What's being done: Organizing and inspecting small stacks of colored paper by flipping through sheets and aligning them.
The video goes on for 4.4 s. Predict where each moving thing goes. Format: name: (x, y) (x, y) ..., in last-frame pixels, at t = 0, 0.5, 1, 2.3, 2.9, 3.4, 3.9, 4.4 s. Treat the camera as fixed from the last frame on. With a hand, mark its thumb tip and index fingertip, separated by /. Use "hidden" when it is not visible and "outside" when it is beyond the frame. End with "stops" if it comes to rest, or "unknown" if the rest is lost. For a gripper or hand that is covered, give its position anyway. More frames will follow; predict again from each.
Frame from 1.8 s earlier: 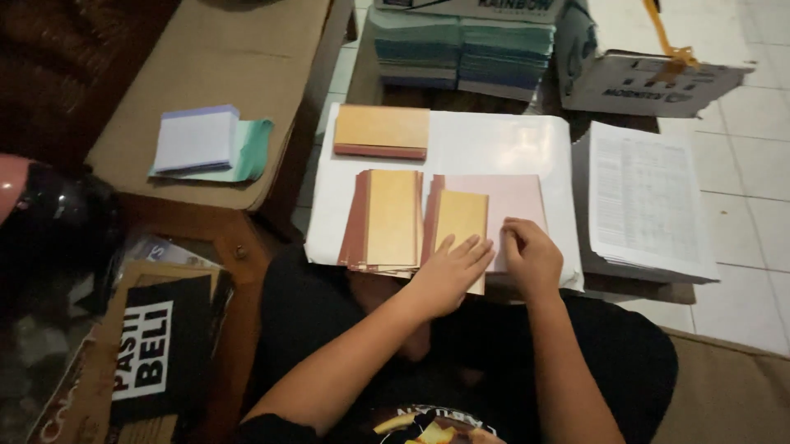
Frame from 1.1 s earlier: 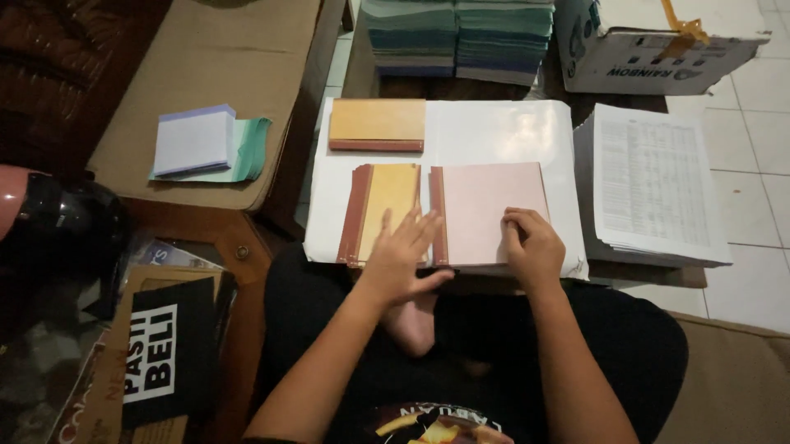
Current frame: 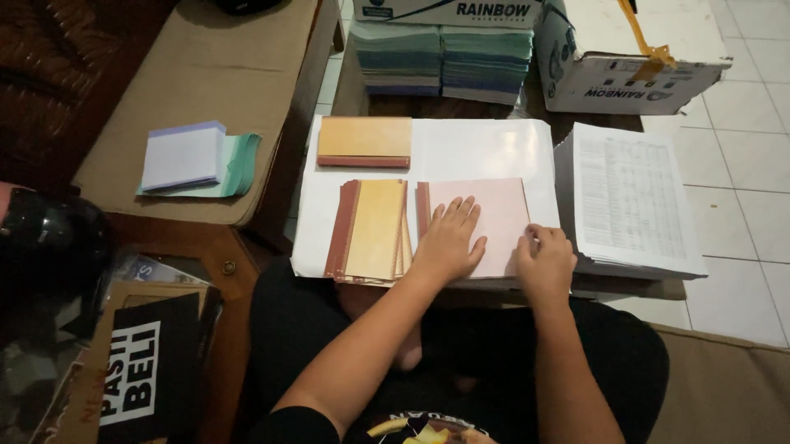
yellow and pink paper sheet with maroon border: (476, 227) (479, 221) (473, 221) (461, 222) (450, 229) (437, 233) (431, 227) (430, 229)
left hand: (486, 240)/(478, 208) (477, 218)/(481, 213) (478, 215)/(483, 213) (473, 215)/(466, 204) (470, 223)/(458, 191) (475, 207)/(477, 184) (472, 204)/(472, 181) (476, 204)/(463, 180)
right hand: (524, 237)/(530, 229) (483, 252)/(478, 239) (488, 247)/(482, 236) (486, 243)/(478, 221) (481, 254)/(471, 226) (475, 258)/(480, 225) (477, 244)/(478, 214) (475, 236)/(472, 205)

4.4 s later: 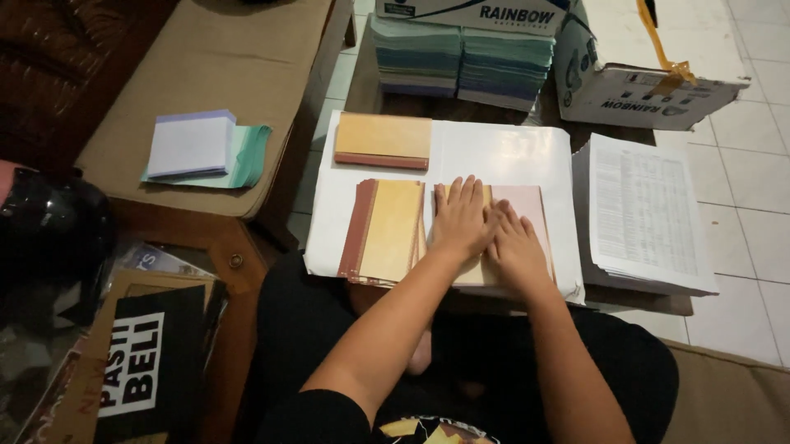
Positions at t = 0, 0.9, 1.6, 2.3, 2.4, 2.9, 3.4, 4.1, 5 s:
yellow and pink paper sheet with maroon border: (463, 236) (463, 237) (464, 237) (465, 236) (464, 236) (465, 236) (463, 236) (452, 242) (394, 231)
left hand: (493, 210)/(480, 185) (491, 208)/(478, 188) (486, 207)/(488, 187) (484, 209)/(489, 188) (481, 211)/(489, 190) (477, 209)/(488, 188) (489, 215)/(491, 192) (458, 276)/(479, 252) (333, 396)/(334, 398)
right hand: (487, 242)/(485, 211) (484, 230)/(484, 198) (500, 280)/(495, 245) (494, 242)/(489, 211) (498, 261)/(488, 227) (495, 229)/(484, 198) (496, 249)/(490, 216) (505, 240)/(501, 216) (506, 246)/(503, 215)

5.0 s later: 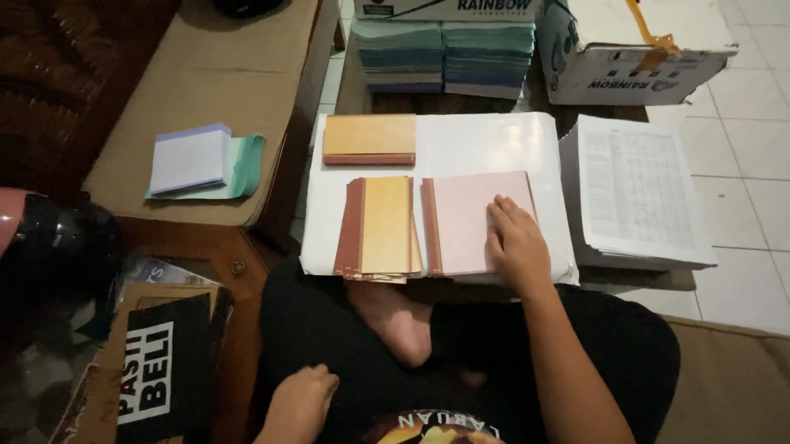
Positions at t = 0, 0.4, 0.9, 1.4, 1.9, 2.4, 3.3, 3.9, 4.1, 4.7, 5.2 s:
yellow and pink paper sheet with maroon border: (479, 223) (479, 223) (479, 223) (479, 223) (479, 223) (479, 223) (486, 219) (486, 216) (469, 216) (459, 223) (458, 230)
left hand: (336, 391)/(338, 393) (333, 386)/(332, 391) (337, 390)/(337, 395) (464, 215)/(467, 197) (485, 226)/(482, 197) (487, 227)/(481, 201) (474, 208)/(474, 205) (483, 212)/(478, 213) (470, 218)/(477, 203) (473, 221)/(472, 203) (478, 208)/(484, 182)
right hand: (494, 234)/(490, 204) (491, 232)/(490, 204) (490, 233)/(490, 205) (487, 230)/(488, 206) (490, 231)/(491, 207) (520, 230)/(536, 216) (505, 233)/(494, 222) (546, 217)/(529, 209) (513, 229)/(519, 209) (488, 252)/(471, 220) (496, 262)/(474, 226)

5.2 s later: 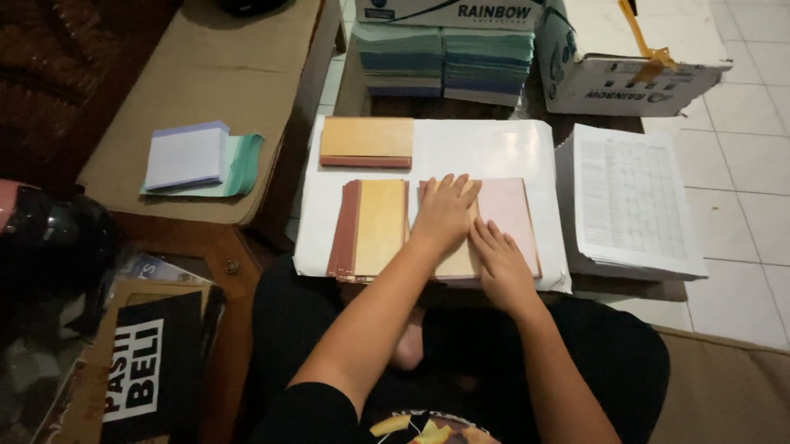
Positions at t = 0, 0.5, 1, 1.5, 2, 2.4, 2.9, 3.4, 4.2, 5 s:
yellow and pink paper sheet with maroon border: (448, 228) (449, 229) (449, 229) (452, 229) (449, 230) (452, 229) (449, 229) (445, 227) (379, 229) (379, 228)
left hand: (472, 210)/(479, 185) (465, 207)/(469, 180) (462, 209)/(465, 180) (465, 206)/(465, 180) (466, 209)/(464, 180) (467, 207)/(466, 179) (477, 208)/(477, 182) (481, 238)/(486, 212) (400, 271)/(414, 244) (470, 243)/(455, 211)
right hand: (489, 264)/(468, 228) (485, 234)/(470, 201) (484, 253)/(476, 217) (475, 219)/(476, 186) (478, 237)/(473, 207) (478, 227)/(475, 199) (489, 259)/(475, 223) (489, 237)/(497, 203) (490, 240)/(489, 209) (521, 227)/(530, 210)

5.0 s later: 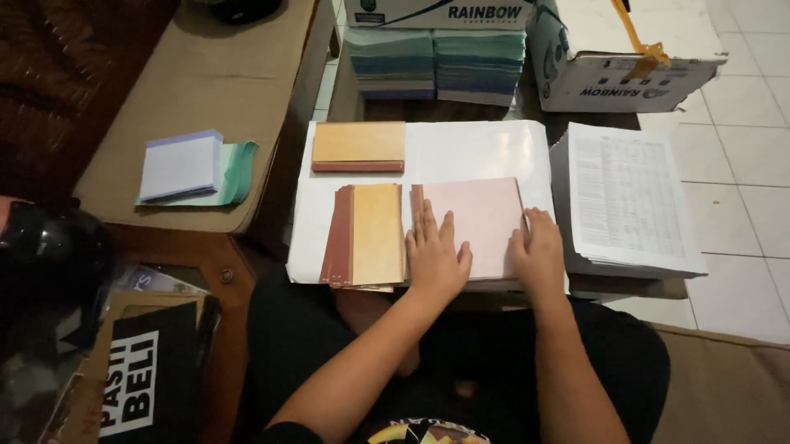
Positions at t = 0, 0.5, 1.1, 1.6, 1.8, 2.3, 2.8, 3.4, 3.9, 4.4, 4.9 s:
yellow and pink paper sheet with maroon border: (470, 228) (470, 228) (463, 229) (441, 233) (441, 235) (437, 232) (436, 231) (439, 232) (443, 234) stops
left hand: (466, 246)/(449, 215) (476, 245)/(474, 221) (465, 227)/(471, 228) (454, 229)/(438, 188) (468, 237)/(475, 207) (462, 214)/(468, 184) (459, 212)/(462, 182) (462, 211)/(464, 181) (479, 201)/(471, 181) (473, 198)/(473, 176) (475, 193)/(466, 168)
right hand: (517, 229)/(527, 211) (500, 235)/(531, 219) (489, 248)/(473, 223) (479, 257)/(466, 231) (481, 257)/(468, 228) (486, 255)/(472, 221) (487, 259)/(472, 224) (466, 213)/(467, 180) (490, 276)/(482, 239) (481, 239)/(477, 204) (482, 248)/(479, 217)

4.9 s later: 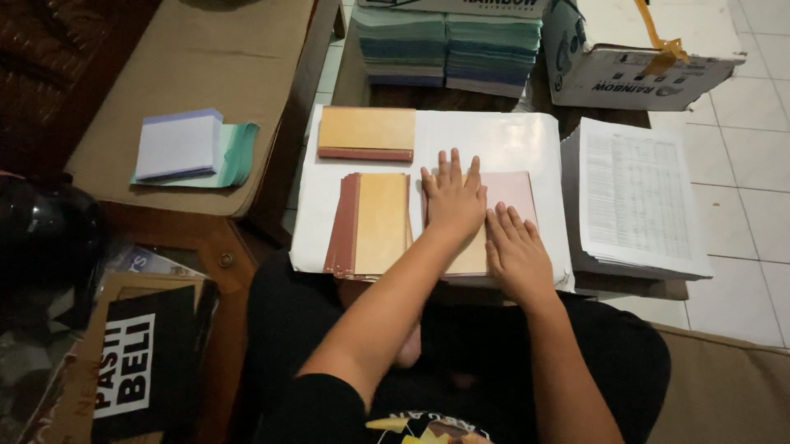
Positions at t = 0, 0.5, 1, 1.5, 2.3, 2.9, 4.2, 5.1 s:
yellow and pink paper sheet with maroon border: (456, 224) (452, 238) (383, 223) stops
yellow and pink paper sheet with maroon border: (510, 197) (510, 197) (510, 197) (510, 197) (510, 197) (494, 231) (457, 233) (450, 233)
left hand: (483, 188)/(476, 161) (455, 299)/(490, 251) (398, 253)/(409, 217) (465, 248)/(469, 213) (490, 245)/(486, 211) (490, 217)/(489, 212) (477, 230)/(485, 201) (470, 210)/(465, 179)
right hand: (488, 245)/(486, 213) (498, 240)/(492, 211) (492, 236)/(495, 212) (491, 237)/(494, 213) (528, 236)/(538, 228) (481, 258)/(481, 225) (487, 247)/(476, 217) (478, 212)/(471, 181)

